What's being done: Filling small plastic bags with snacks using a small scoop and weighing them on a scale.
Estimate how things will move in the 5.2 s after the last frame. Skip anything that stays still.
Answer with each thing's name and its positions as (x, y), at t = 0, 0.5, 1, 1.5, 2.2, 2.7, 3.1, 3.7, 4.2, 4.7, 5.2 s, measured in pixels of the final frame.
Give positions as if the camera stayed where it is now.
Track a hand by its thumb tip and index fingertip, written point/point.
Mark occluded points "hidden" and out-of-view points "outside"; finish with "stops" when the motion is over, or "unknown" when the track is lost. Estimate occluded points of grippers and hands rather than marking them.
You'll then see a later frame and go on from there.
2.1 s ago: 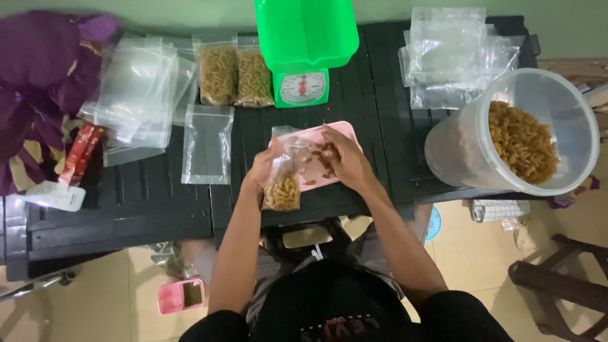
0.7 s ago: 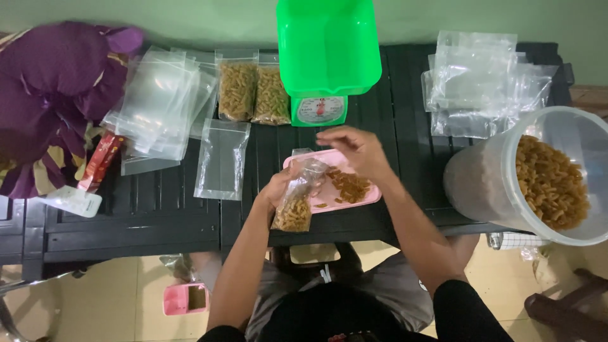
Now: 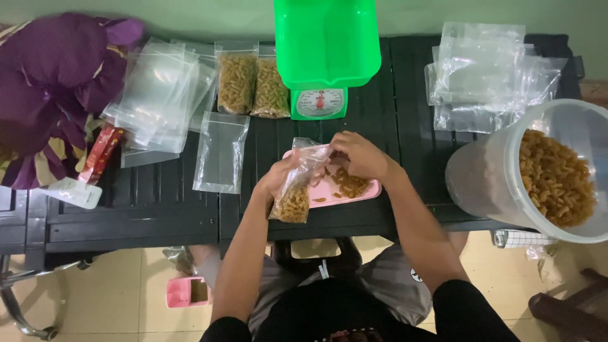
left hand: (296, 154)/(322, 156) (299, 154)/(315, 165) (301, 156)/(319, 167) (301, 155)/(319, 164) (300, 151)/(322, 159) (298, 155)/(317, 164) (300, 155)/(316, 165) (298, 157)/(316, 166) (303, 161)/(319, 168) (286, 160)/(309, 156) (297, 153)/(319, 163)
right hand: (335, 162)/(333, 156) (331, 142)/(331, 143) (338, 155)/(335, 148) (337, 143)/(335, 138) (336, 181)/(330, 164) (332, 147)/(335, 139) (330, 139)/(332, 133) (334, 148)/(337, 145) (333, 145)/(336, 145) (328, 172)/(329, 163) (323, 148)/(324, 151)

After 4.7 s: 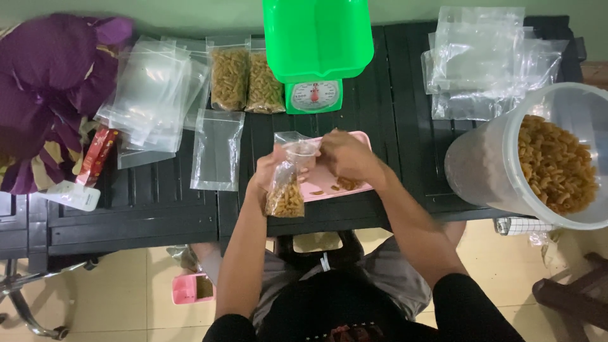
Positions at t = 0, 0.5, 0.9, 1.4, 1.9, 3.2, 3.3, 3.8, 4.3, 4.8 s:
clear zip bag partly filled with snacks: (288, 181) (289, 183) (276, 177) (290, 179) (290, 181) (283, 179) (282, 178) (291, 185) (275, 178) (284, 178)
shallow pink plastic tray: (329, 166) (329, 166) (329, 166) (329, 166) (329, 166) (351, 158) (345, 160) (336, 163) stops
left hand: (281, 154)/(305, 149) (292, 146)/(315, 155) (267, 154)/(300, 148) (288, 152)/(304, 153) (292, 146)/(314, 149) (267, 148)/(304, 148) (270, 149)/(305, 149) (290, 158)/(305, 165) (277, 147)/(304, 152) (270, 144)/(302, 144)
right hand: (324, 164)/(325, 155) (317, 140)/(318, 143) (309, 178)/(299, 165) (327, 139)/(328, 136) (331, 123)/(329, 121) (309, 163)/(309, 154) (305, 169)/(305, 161) (328, 127)/(330, 117) (314, 161)/(311, 150) (325, 154)/(322, 147)

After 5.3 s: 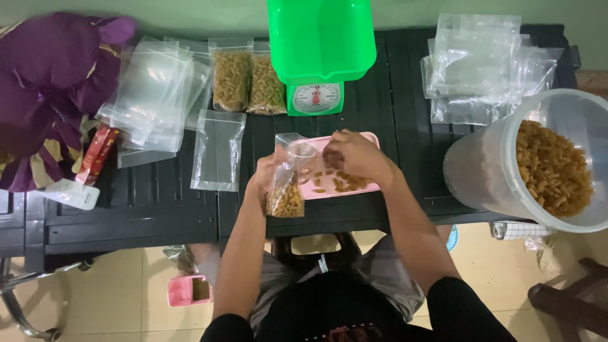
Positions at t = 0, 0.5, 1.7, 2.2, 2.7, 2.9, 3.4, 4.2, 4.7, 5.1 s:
left hand: (276, 151)/(302, 151) (289, 144)/(308, 149) (290, 147)/(312, 148) (287, 147)/(307, 148) (289, 145)/(314, 147) (289, 148)/(310, 149) (287, 145)/(309, 148) (290, 147)/(310, 151) stops
right hand: (332, 166)/(329, 154) (328, 132)/(327, 124) (320, 169)/(322, 162) (320, 140)/(314, 135) (328, 161)/(325, 154) (327, 150)/(328, 147) (317, 139)/(319, 133) (340, 155)/(340, 150) (319, 137)/(312, 131) (346, 159)/(338, 150)

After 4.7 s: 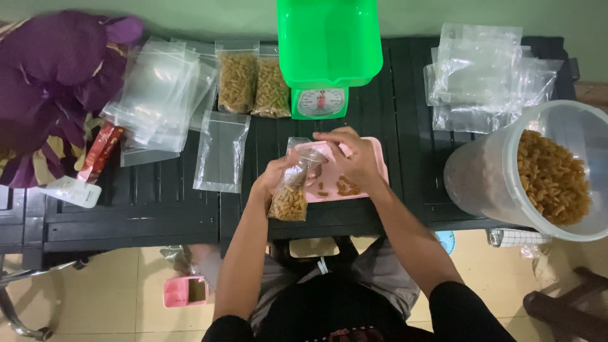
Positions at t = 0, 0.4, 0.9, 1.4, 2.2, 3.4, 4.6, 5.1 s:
left hand: (295, 150)/(315, 154) (293, 149)/(319, 158) (286, 145)/(301, 154) (296, 148)/(315, 158) (297, 146)/(317, 158) (298, 144)/(316, 159) (287, 154)/(301, 156) (299, 148)/(322, 152)
right hand: (324, 142)/(318, 136) (350, 164)/(342, 155) (334, 161)/(338, 157) (332, 144)/(333, 138) (353, 159)/(347, 151) (332, 172)/(330, 167) (336, 154)/(333, 148) (324, 132)/(327, 128)

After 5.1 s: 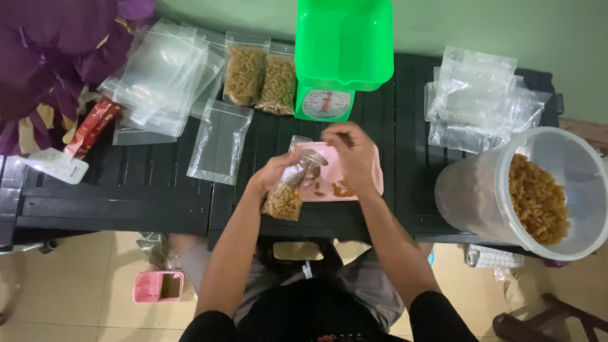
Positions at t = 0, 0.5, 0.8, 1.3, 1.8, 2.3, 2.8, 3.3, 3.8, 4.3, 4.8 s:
clear zip bag partly filled with snacks: (288, 184) (289, 183) (289, 184) (289, 183) (290, 183) (289, 183) (288, 182) (311, 158) (326, 147) (320, 145) (298, 144)
left hand: (299, 149)/(321, 156) (298, 144)/(315, 157) (299, 144)/(317, 160) (296, 146)/(313, 160) (298, 144)/(316, 161) (295, 143)/(313, 161) (295, 151)/(310, 159) (265, 180)/(295, 112) (303, 175)/(302, 145) (301, 173)/(299, 145) (299, 168)/(287, 142)
right hand: (326, 135)/(329, 132) (357, 165)/(349, 158) (351, 168)/(347, 165) (317, 144)/(317, 141) (350, 181)/(350, 165) (353, 163)/(354, 158) (340, 145)/(339, 138) (304, 186)/(316, 162) (307, 169)/(320, 147) (307, 164)/(322, 139) (302, 175)/(316, 135)

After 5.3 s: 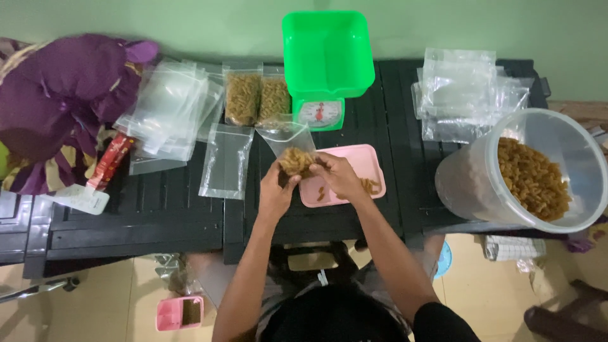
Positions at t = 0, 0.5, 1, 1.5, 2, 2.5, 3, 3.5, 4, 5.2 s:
clear zip bag partly filled with snacks: (291, 150) (309, 150) (325, 145) (324, 143) (321, 149) (315, 145) (313, 150) (314, 143) (318, 158) (292, 181)
left hand: (301, 172)/(286, 153) (300, 175)/(289, 153) (299, 174)/(294, 152) (306, 179)/(300, 152) (311, 183)/(303, 154) (309, 180)/(294, 148) (311, 179)/(298, 147) (311, 180)/(288, 145) (311, 181)/(292, 147) (262, 149)/(306, 143)
right hand: (310, 165)/(307, 156) (306, 169)/(313, 151) (312, 166)/(319, 145) (317, 165)/(327, 145) (310, 163)/(318, 139) (306, 169)/(321, 133) (306, 182)/(318, 137) (308, 172)/(329, 131) (308, 173)/(318, 136) (353, 170)/(348, 160)

